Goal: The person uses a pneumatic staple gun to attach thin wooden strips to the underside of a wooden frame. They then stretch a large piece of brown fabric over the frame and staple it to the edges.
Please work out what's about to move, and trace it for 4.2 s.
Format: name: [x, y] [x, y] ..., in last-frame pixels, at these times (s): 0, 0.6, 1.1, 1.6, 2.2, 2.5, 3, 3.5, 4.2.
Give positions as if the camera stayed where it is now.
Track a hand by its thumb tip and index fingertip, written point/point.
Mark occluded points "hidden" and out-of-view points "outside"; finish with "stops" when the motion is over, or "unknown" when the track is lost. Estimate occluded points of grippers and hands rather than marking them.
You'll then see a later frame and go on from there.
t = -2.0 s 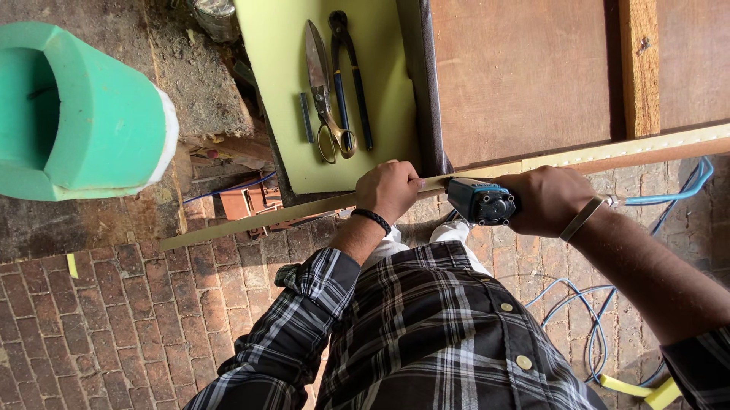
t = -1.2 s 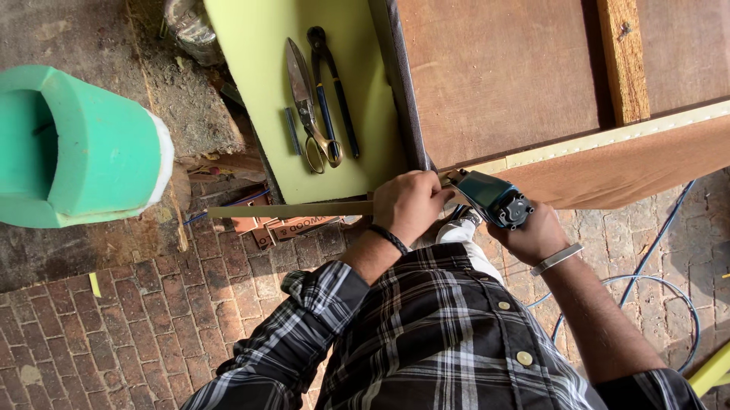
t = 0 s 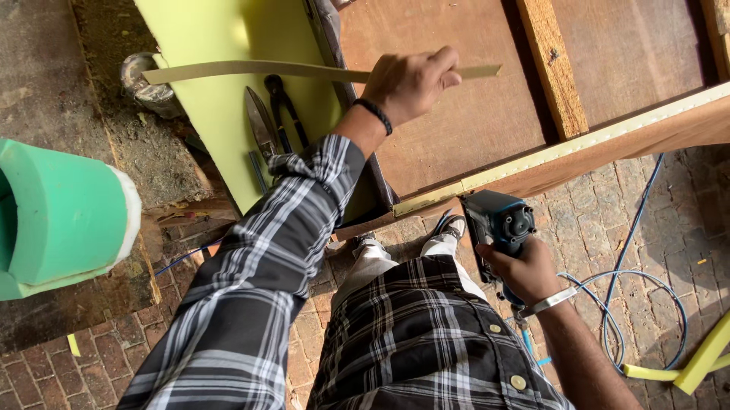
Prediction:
blue pneumatic staple gun: [500, 228] [485, 222] [461, 225] [518, 205] [504, 206] [528, 192] [550, 188] [576, 179] [678, 167]
thin tan wooden strip: [319, 72] [247, 93] [254, 87] [608, 71] stops
left hand: [459, 74]/[441, 72] [317, 184]/[313, 178] [348, 179]/[353, 170] [396, 180]/[405, 179] [425, 183]/[428, 187] [417, 183]/[422, 185] [404, 180]/[409, 185] [391, 177]/[397, 180] [553, 161]/[548, 156]
right hand: [481, 249]/[490, 258] [476, 241]/[487, 252] [447, 247]/[460, 261] [496, 225]/[502, 236] [493, 223]/[504, 235] [509, 210]/[517, 222] [532, 204]/[541, 216] [556, 194]/[566, 211] [654, 183]/[662, 197]

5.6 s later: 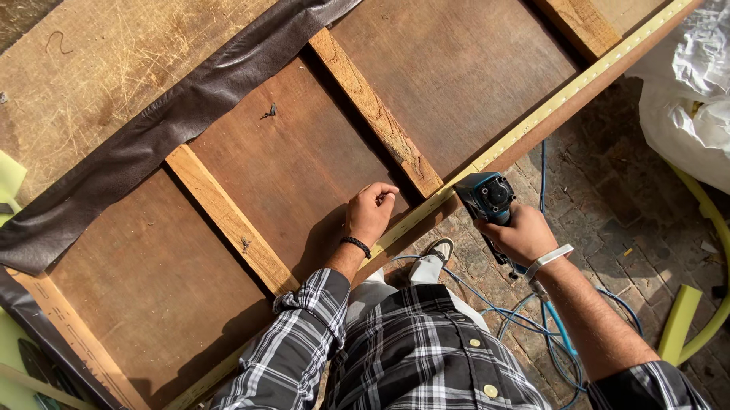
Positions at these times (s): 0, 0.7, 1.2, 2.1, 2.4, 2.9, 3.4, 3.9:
blue pneumatic staple gun: [487, 204] [476, 212] [441, 251] [469, 221] [554, 168] [563, 119] [588, 113] [645, 84]
left hand: [390, 194]/[392, 192] [353, 216]/[355, 211] [356, 227]/[355, 222] [359, 228]/[362, 223] [377, 204]/[378, 200] [432, 142]/[433, 139] [465, 94]/[466, 93] [511, 80]/[511, 81]
right hand: [478, 226]/[493, 229] [481, 239]/[494, 243] [443, 276]/[454, 265] [470, 250]/[479, 249] [540, 191]/[548, 191] [556, 143]/[569, 151] [586, 137]/[600, 146] [635, 107]/[650, 116]

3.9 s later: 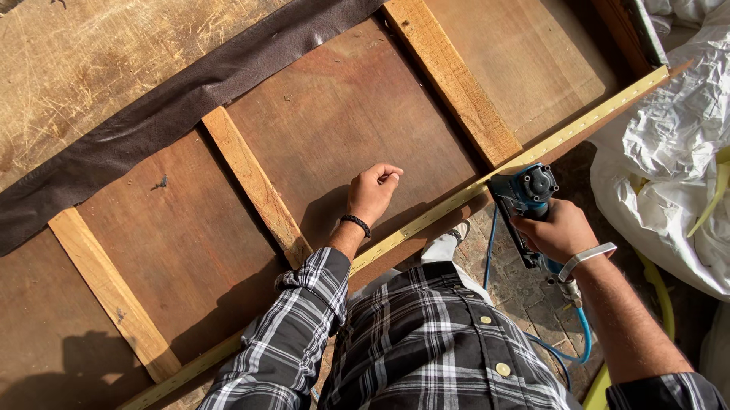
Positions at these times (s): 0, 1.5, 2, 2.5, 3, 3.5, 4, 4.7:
blue pneumatic staple gun: [526, 199] [688, 105] outside outside [565, 107] [343, 242] [95, 344] outside
left hand: [395, 176]/[398, 174] [533, 91]/[534, 91] [563, 99]/[561, 96] [682, 87]/[651, 69] [536, 170]/[492, 149] [385, 358]/[365, 337] outside/[200, 402] outside
right hand: [513, 223]/[528, 233] [678, 124]/[686, 134] [729, 77]/outside outside [580, 130]/[526, 136] [360, 246]/[329, 260] [115, 354]/[100, 358] outside

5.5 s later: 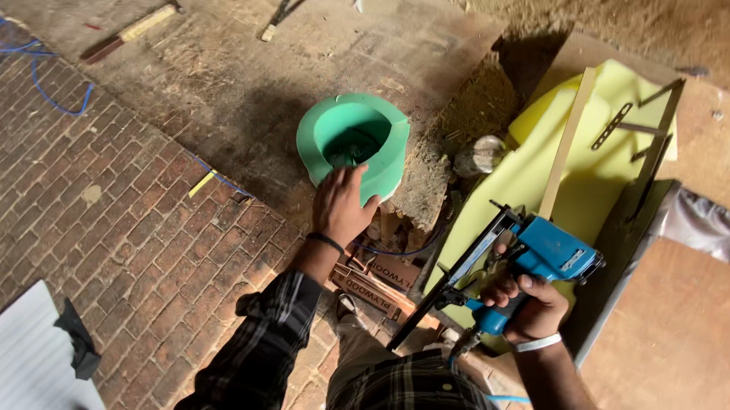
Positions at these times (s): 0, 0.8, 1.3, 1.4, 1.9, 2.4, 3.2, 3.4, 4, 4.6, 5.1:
blue pneumatic staple gun: [538, 260] [470, 243] [495, 264] [507, 275] [574, 330] [631, 382] outside outside outside outside outside
strip of metal staples: hidden hidden hidden hidden [456, 235] [455, 226] [656, 339] [682, 396] hidden hidden hidden
strip of metal staples: hidden hidden hidden hidden [448, 249] [484, 243] [484, 243] [484, 243] [484, 243] hidden hidden
left hand: [376, 196]/[362, 169] [340, 151]/[340, 154] [322, 151]/[324, 155] [321, 150]/[322, 151] [454, 252]/[446, 249] [456, 239]/[450, 238] [667, 362]/[653, 351] outside/[657, 396] outside outside outside
right hand: [524, 284]/[502, 254] [455, 257]/[445, 236] [473, 276]/[462, 253] [486, 291]/[474, 266] [548, 341]/[532, 307] [613, 396]/[588, 351] outside/[663, 391] outside outside outside outside

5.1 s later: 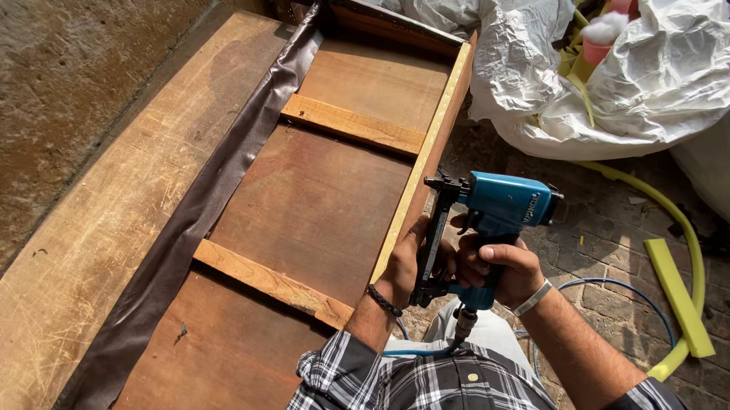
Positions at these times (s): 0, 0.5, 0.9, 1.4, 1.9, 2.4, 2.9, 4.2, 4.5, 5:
blue pneumatic staple gun: [493, 214] [518, 57] [459, 57] [466, 48] [460, 56] [458, 62] [450, 74] [424, 78] [435, 69] [418, 43]
large brown leather-like fabric: [445, 131] [445, 131] [445, 131] [445, 131] [445, 131] [445, 131] [445, 131] [362, 248] [375, 227] [374, 241]
left hand: [417, 216]/[447, 257] [443, 134]/[439, 135] [425, 118]/[412, 116] [423, 119]/[411, 124] [427, 118]/[411, 119] [430, 120]/[411, 121] [413, 137]/[392, 137] [447, 197]/[439, 202] [429, 221]/[419, 229] [410, 223]/[424, 225]
right hand: [485, 249]/[454, 225] [513, 84]/[517, 78] [469, 76]/[474, 76] [470, 65]/[482, 65] [469, 72]/[479, 72] [466, 81]/[472, 82] [458, 92]/[464, 91] [421, 96]/[415, 92] [436, 84]/[424, 84] [404, 46]/[402, 55]

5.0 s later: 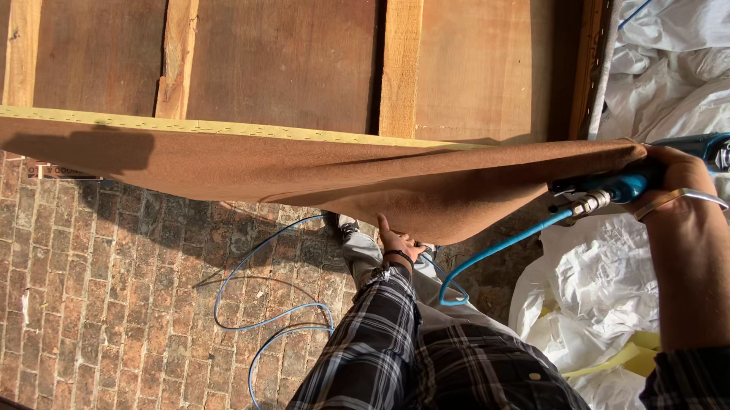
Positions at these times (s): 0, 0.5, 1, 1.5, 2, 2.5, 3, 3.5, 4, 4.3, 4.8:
blue pneumatic staple gun: [662, 165] [654, 169] [601, 203] [348, 177] [201, 109] [136, 67] [72, 40] [58, 29] [149, 96] [194, 104] [237, 21]
large brown leather-like fabric: [342, 177] [310, 184] [236, 42] [260, 48] [234, 59] [101, 21] outside outside outside outside outside
left hand: [374, 214]/[388, 231] [343, 197]/[346, 194] outside [251, 111]/[254, 102] [107, 124]/[134, 129] outside outside outside outside outside outside
right hand: [648, 143]/[632, 144] [639, 159]/[626, 157] [556, 210]/[565, 195] [338, 214]/[358, 203] [201, 150]/[220, 135] [132, 101]/[155, 97] [51, 65]/[83, 62] [30, 52]/[73, 39] [131, 101]/[147, 115] [174, 108]/[186, 128] [210, 26]/[231, 58]

